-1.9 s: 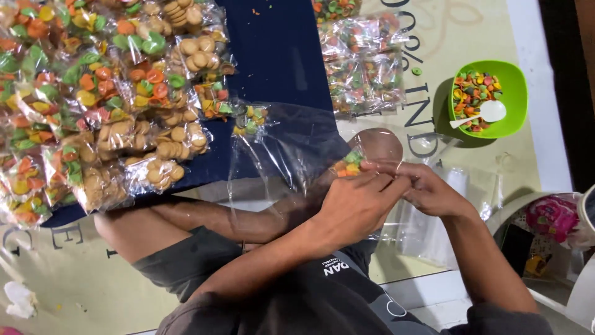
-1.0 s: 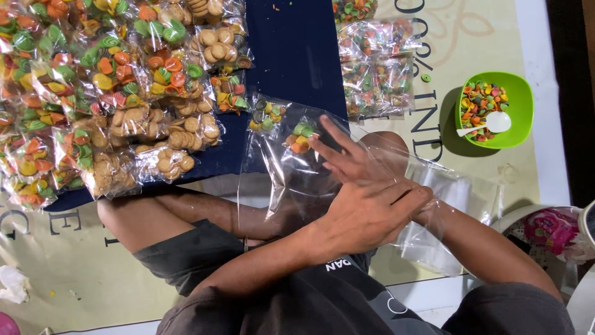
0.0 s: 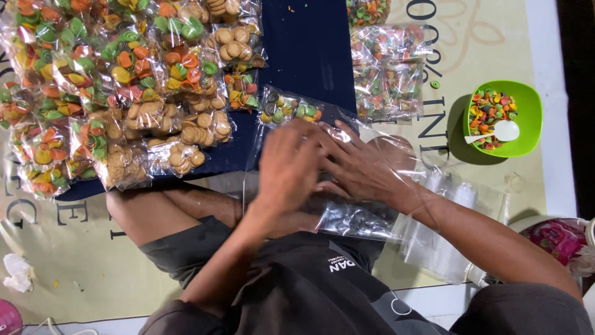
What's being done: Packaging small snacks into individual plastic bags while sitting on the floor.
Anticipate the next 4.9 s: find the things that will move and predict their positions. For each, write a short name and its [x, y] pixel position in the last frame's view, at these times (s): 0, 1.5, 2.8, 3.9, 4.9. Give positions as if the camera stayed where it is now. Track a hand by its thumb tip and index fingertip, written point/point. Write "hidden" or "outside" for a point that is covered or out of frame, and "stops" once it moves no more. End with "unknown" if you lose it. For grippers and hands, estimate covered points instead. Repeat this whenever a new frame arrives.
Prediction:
large clear plastic bag: [335, 167] [321, 154] [313, 159] [307, 145] [307, 145]
small packet of green and orange snacks: [308, 114] [286, 99] stops
small packet of yellow and orange snacks: [241, 90] [241, 90] [247, 103] [336, 115] [303, 137]
left hand: [328, 153]/[329, 136] [320, 159]/[300, 112] [310, 163]/[298, 139] [296, 145]/[291, 128] [289, 135]/[291, 125]
right hand: [315, 189]/[315, 160] [420, 122]/[426, 107] [243, 117]/[234, 91] [335, 127]/[347, 104] [302, 146]/[320, 115]

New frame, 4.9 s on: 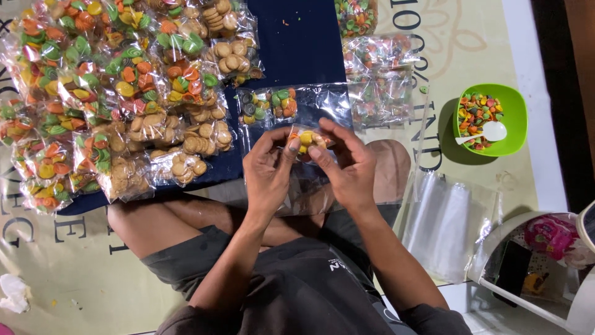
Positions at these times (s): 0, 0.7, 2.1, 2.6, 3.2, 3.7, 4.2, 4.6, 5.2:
large clear plastic bag: [314, 152] [314, 152] [345, 150] [339, 149] [322, 158] [311, 158] [301, 162] stops
small packet of yellow and orange snacks: [309, 142] [314, 145] [467, 147] [426, 158] [395, 159] [347, 155] [303, 160] [293, 145] [267, 153]
left hand: [298, 140]/[299, 131] [321, 163]/[311, 130] [388, 216]/[392, 191] [390, 196]/[394, 177] [414, 177]/[418, 171] [413, 180]/[418, 170] [417, 189]/[421, 184] [425, 194]/[430, 193] [420, 193]/[426, 190]
right hand: [309, 151]/[325, 121] [320, 143]/[329, 131] [468, 157]/[476, 153] [432, 161]/[437, 145] [413, 175]/[408, 151] [388, 170]/[367, 159] [338, 180]/[314, 166] [327, 184]/[306, 158] [307, 196]/[281, 164]

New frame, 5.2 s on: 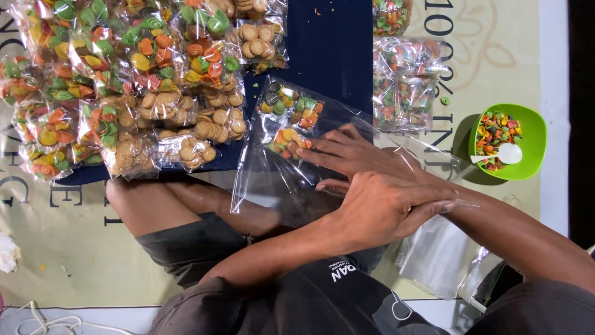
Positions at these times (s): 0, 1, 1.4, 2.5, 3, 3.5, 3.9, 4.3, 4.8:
large clear plastic bag: [321, 158] [315, 157] [314, 157] [332, 150] [332, 149] [333, 146] [333, 145] [331, 149] [328, 162]
small packet of yellow and orange snacks: [290, 142] [266, 130] [259, 122] [266, 120] stops
left hand: [440, 203]/[446, 200] [431, 202]/[438, 197] [433, 197]/[439, 191] [312, 179]/[293, 141] [332, 152]/[324, 95] [334, 157]/[319, 98] [332, 152]/[315, 99] [331, 153]/[316, 103] [339, 165]/[317, 123]
right hand: [321, 191]/[299, 155] [296, 178]/[275, 142] [284, 170]/[263, 134] [315, 154]/[303, 116] [320, 152]/[310, 120] [355, 161]/[336, 132] [453, 144]/[453, 135] [371, 74]/[375, 59] [261, 48]/[246, 31]

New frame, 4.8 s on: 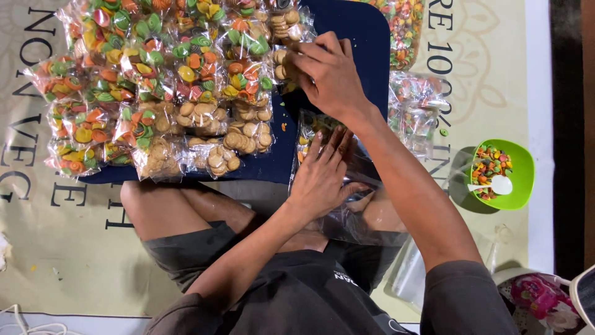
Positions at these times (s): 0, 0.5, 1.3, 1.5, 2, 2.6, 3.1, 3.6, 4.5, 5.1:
large clear plastic bag: [353, 181] [354, 182] [356, 180] [355, 176] [350, 170] stops
small packet of multicolored snacks with a dark piece: hidden [295, 65] [298, 75] [308, 72] [357, 71] [378, 132] [365, 151] [372, 159] [358, 160] [356, 155]
small packet of round biscuits: [284, 65] [288, 97] [290, 107] stops
left hand: [364, 185]/[344, 144] [361, 185]/[338, 165] [359, 180]/[338, 156] [361, 177]/[340, 146] [358, 163]/[339, 126] [348, 148]/[350, 125] [359, 153]/[360, 143] [365, 164]/[362, 144] [350, 142]/[360, 137] [348, 144]/[357, 139]
right hand: [300, 72]/[290, 56] [297, 106]/[292, 95] [303, 88]/[311, 59] [309, 83]/[321, 59] [353, 91]/[375, 57] [378, 145]/[408, 119] [370, 170]/[400, 118] [384, 149]/[410, 116] [369, 158]/[376, 139] [370, 150]/[372, 135]

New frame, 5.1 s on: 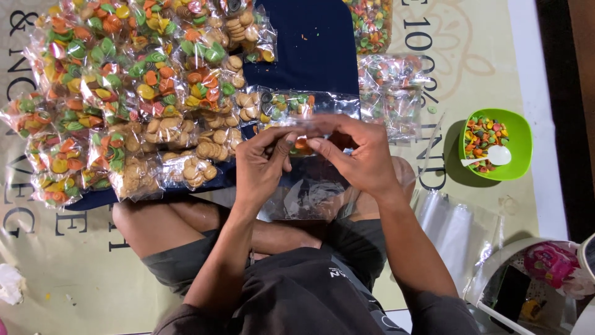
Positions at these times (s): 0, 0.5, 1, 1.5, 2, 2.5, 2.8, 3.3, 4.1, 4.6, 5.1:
small packet of multicolored snacks with a dark piece: [301, 143] [299, 150] [292, 146] [295, 138] [296, 139] [292, 128] [287, 134] [333, 158] [451, 164] [429, 168] [423, 178]
left hand: [293, 134]/[302, 127] [298, 139]/[304, 131] [279, 136]/[292, 135] [299, 146]/[290, 132] [300, 151]/[293, 134] [314, 162]/[289, 127] [292, 147]/[288, 132] [332, 173]/[326, 150] [375, 199]/[380, 185] [380, 197]/[384, 184] [412, 183]/[402, 165]
right hand: [314, 136]/[312, 121] [313, 140]/[309, 130] [314, 139]/[298, 138] [330, 133]/[308, 114] [303, 156]/[305, 130] [295, 157]/[302, 123] [293, 164]/[300, 146] [343, 172]/[359, 146] [450, 173]/[468, 168] [436, 177]/[447, 170] [435, 185]/[438, 174]

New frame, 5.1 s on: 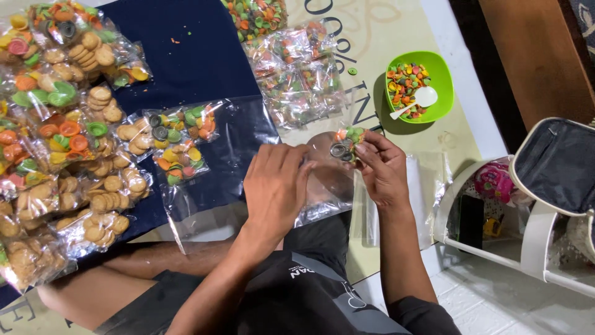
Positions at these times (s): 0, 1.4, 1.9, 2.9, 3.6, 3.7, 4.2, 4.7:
large clear plastic bag: [251, 163] [250, 161] [242, 162] [233, 166] [233, 170] [234, 171] [229, 174] [227, 173]
small packet of multicolored snacks with a dark piece: [348, 145] [357, 147] [376, 157] [268, 159] [246, 175] [227, 183] [185, 184] [173, 190]
left hand: [322, 161]/[309, 145] [325, 170]/[315, 152] [318, 173]/[324, 166] [299, 182]/[299, 168] [303, 195]/[307, 179] [305, 200]/[308, 182] [289, 207]/[295, 187] [287, 206]/[294, 185]
right hand: [360, 149]/[361, 136] [367, 152]/[361, 136] [392, 164]/[378, 143] [306, 176]/[281, 155] [289, 201]/[257, 180] [272, 197]/[244, 187] [219, 207]/[184, 186] [202, 197]/[175, 196]

